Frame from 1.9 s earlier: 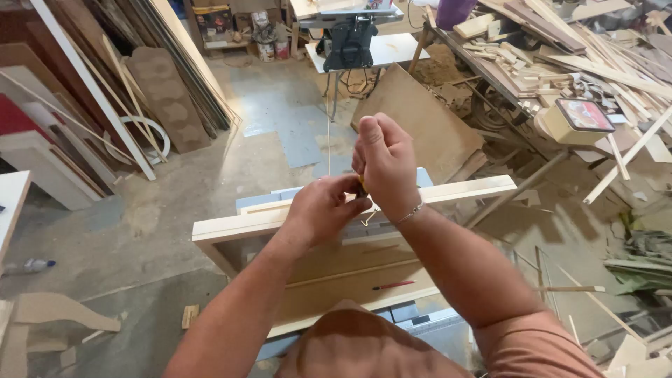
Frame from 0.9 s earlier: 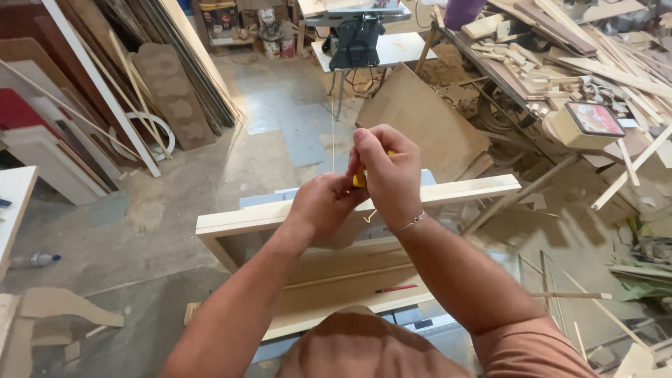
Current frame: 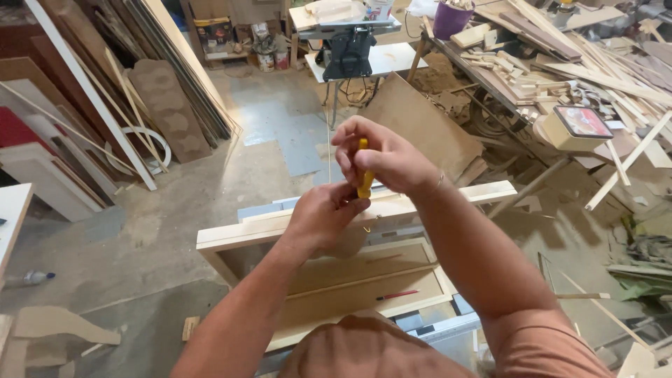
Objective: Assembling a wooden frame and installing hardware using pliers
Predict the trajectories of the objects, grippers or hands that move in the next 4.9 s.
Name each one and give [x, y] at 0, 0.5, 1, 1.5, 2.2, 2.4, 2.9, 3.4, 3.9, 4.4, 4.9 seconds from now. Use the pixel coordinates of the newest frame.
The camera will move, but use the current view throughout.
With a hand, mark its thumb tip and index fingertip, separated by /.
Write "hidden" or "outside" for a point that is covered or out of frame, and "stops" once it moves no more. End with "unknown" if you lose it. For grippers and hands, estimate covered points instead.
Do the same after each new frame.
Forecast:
hinged wooden frame with clear panel: [357, 233] [358, 233] [358, 232] [356, 230] [363, 235] [363, 239] [364, 232] [371, 236] [395, 230] [406, 227] [404, 231]
yellow-handled pliers: [364, 176] [363, 181] [369, 175] [378, 144] [397, 170] [388, 177] [450, 192] [502, 204] stops
left hand: [366, 201]/[363, 200] [363, 203]/[357, 210] [363, 198]/[361, 199] [365, 199]/[364, 194] [360, 216]/[361, 217] [361, 220]/[359, 221] [355, 218]/[350, 219] [359, 213]/[348, 221] [354, 222]/[354, 230] [360, 215]/[355, 222] [356, 225]/[354, 233]
right hand: [354, 162]/[337, 141] [349, 169]/[355, 180] [367, 150]/[352, 155] [363, 125]/[363, 133] [406, 145]/[400, 107] [396, 158]/[381, 124] [407, 207]/[409, 189] [419, 229]/[419, 211] [425, 226]/[424, 205] [427, 228]/[427, 206] [425, 231]/[424, 202]

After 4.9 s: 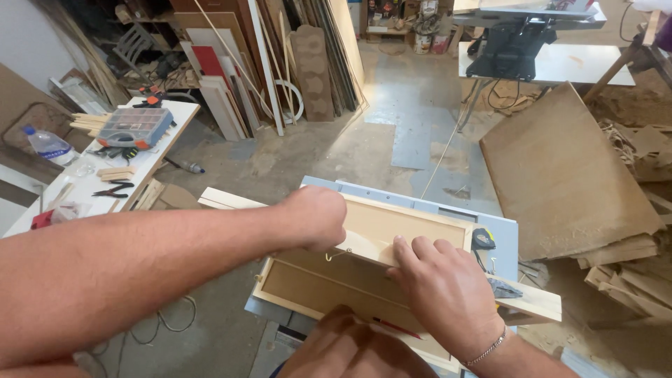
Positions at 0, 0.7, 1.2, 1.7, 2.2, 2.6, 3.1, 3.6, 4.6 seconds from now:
hinged wooden frame with clear panel: [364, 260] [365, 262] [365, 263] [362, 262] [363, 263] [364, 263] [361, 258] [347, 251] [319, 245]
left hand: [318, 229]/[316, 237] [324, 226]/[321, 239] [320, 234]/[319, 238] [328, 217]/[315, 222] [330, 229]/[317, 233] [335, 232]/[326, 232] [332, 228]/[321, 232] [323, 215]/[331, 208] [321, 242]/[315, 227]
right hand: [392, 274]/[402, 242] [395, 273]/[403, 245] [393, 273]/[402, 246] [394, 275]/[404, 250] [392, 276]/[401, 249] [395, 275]/[407, 254] [395, 273]/[401, 246] [390, 270]/[393, 244] [340, 352]/[351, 324]

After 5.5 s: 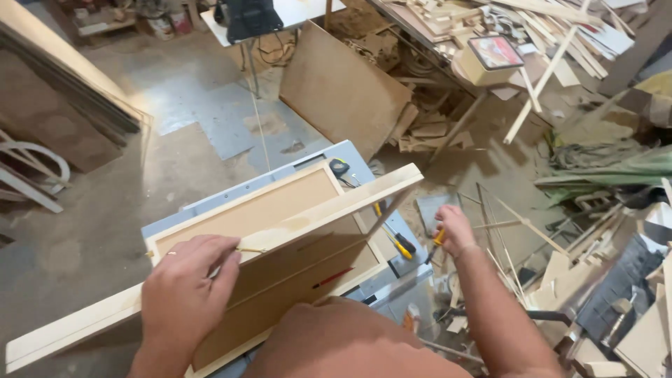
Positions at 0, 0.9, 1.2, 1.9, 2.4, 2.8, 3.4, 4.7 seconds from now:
hinged wooden frame with clear panel: [252, 257] [265, 256] [259, 255] [236, 264] [236, 270] [228, 272] [235, 275] [235, 277]
yellow-handled pliers: [437, 242] [383, 237] [378, 239] hidden hidden [374, 240] stops
small brass hook latch: [250, 250] [248, 246] [248, 246] [248, 246] [242, 263] hidden hidden hidden
left hand: [233, 254]/[238, 247] [247, 264]/[239, 240] [236, 268]/[234, 234] [229, 267]/[216, 237] [235, 269]/[212, 260] [237, 273]/[214, 259] [242, 277]/[216, 267] [243, 275]/[216, 265]
right hand: [440, 213]/[440, 208] [346, 225]/[345, 225] [375, 210]/[373, 210] [268, 256]/[251, 236] [244, 263]/[238, 265] [231, 245]/[246, 243] [243, 243]/[255, 240] [235, 246]/[247, 251]

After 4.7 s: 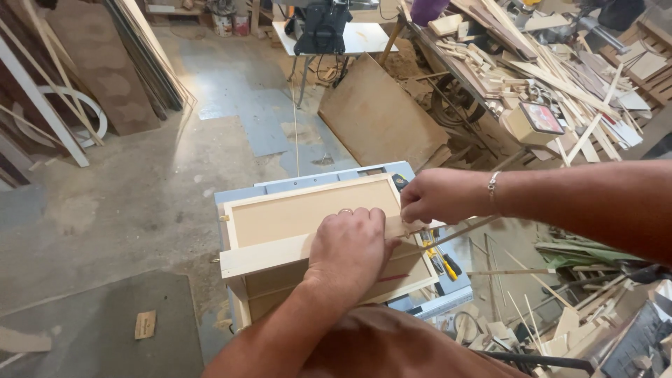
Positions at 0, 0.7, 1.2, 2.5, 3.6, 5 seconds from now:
hinged wooden frame with clear panel: [391, 242] [392, 245] [408, 235] [419, 220] [408, 224] [402, 231]
black and red screwdriver: hidden hidden hidden [551, 207] [441, 194] [431, 259]
small metal screw eye: hidden hidden [408, 211] [408, 211] hidden [394, 209]
left hand: [401, 241]/[373, 228] [395, 245]/[373, 228] [394, 240]/[367, 230] [394, 230]/[390, 191] [395, 224]/[393, 209] [383, 213]/[384, 186]
right hand: [403, 214]/[408, 221] [409, 232]/[415, 228] [549, 148]/[545, 150] [550, 211]/[553, 197] [458, 192]/[445, 187] [443, 302]/[441, 297]

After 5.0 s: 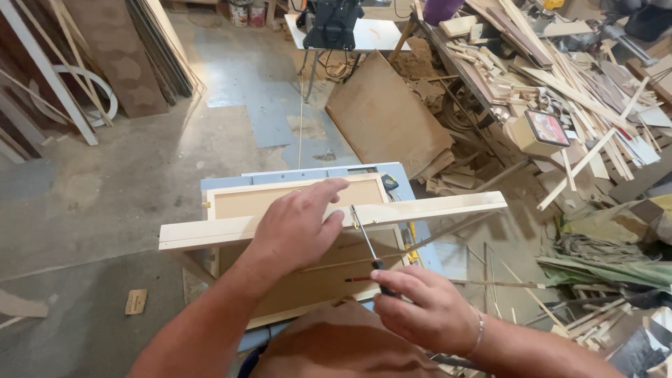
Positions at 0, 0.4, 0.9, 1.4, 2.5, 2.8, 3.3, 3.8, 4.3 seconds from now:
hinged wooden frame with clear panel: [344, 233] [331, 229] [331, 229] [350, 233] [349, 229] [350, 229] [349, 228] [352, 230] [360, 228]
black and red screwdriver: [377, 264] [336, 237] [265, 275] [351, 320] [421, 195] [415, 191] [413, 193] [410, 197] [403, 194]
left hand: [336, 212]/[344, 185] [297, 163]/[322, 157] [265, 143]/[302, 143] [363, 237]/[345, 215] [356, 223]/[351, 212] stops
right hand: [381, 309]/[382, 304] [295, 286]/[280, 274] [263, 277]/[268, 264] [336, 316]/[346, 297] [452, 184]/[446, 178] [443, 172]/[433, 171] [439, 174]/[431, 174] [423, 194]/[417, 188] [413, 195]/[407, 186]

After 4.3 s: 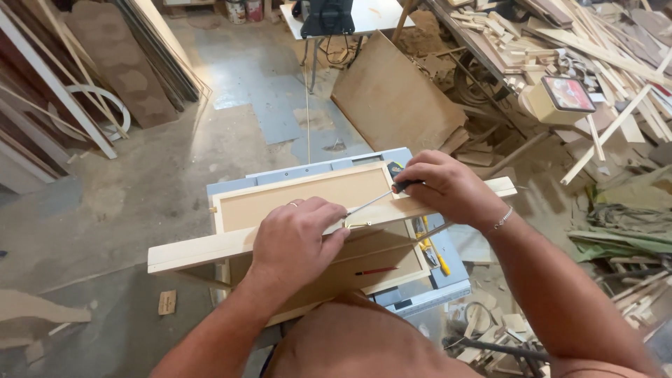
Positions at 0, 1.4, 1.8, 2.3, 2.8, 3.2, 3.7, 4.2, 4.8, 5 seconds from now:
hinged wooden frame with clear panel: [344, 233] [353, 232] [346, 233] [338, 249] [337, 239] [336, 240] [339, 239] stops
black and red screwdriver: [396, 189] [356, 270] [325, 258] [249, 215] [321, 169] [354, 168] [370, 172] [374, 174] [371, 182] [378, 169]
left hand: [346, 230]/[341, 218] [338, 235]/[340, 212] [295, 253]/[286, 217] [260, 262]/[224, 245] [254, 262]/[225, 246] [256, 262]/[227, 245] stops
right hand: [406, 190]/[399, 180] [367, 333]/[342, 324] [299, 312]/[284, 303] [249, 234]/[239, 210] [293, 150]/[296, 149] [344, 141]/[348, 154] [363, 148]/[382, 155] [370, 151]/[381, 162] [353, 177]/[379, 174] [363, 158]/[392, 156]

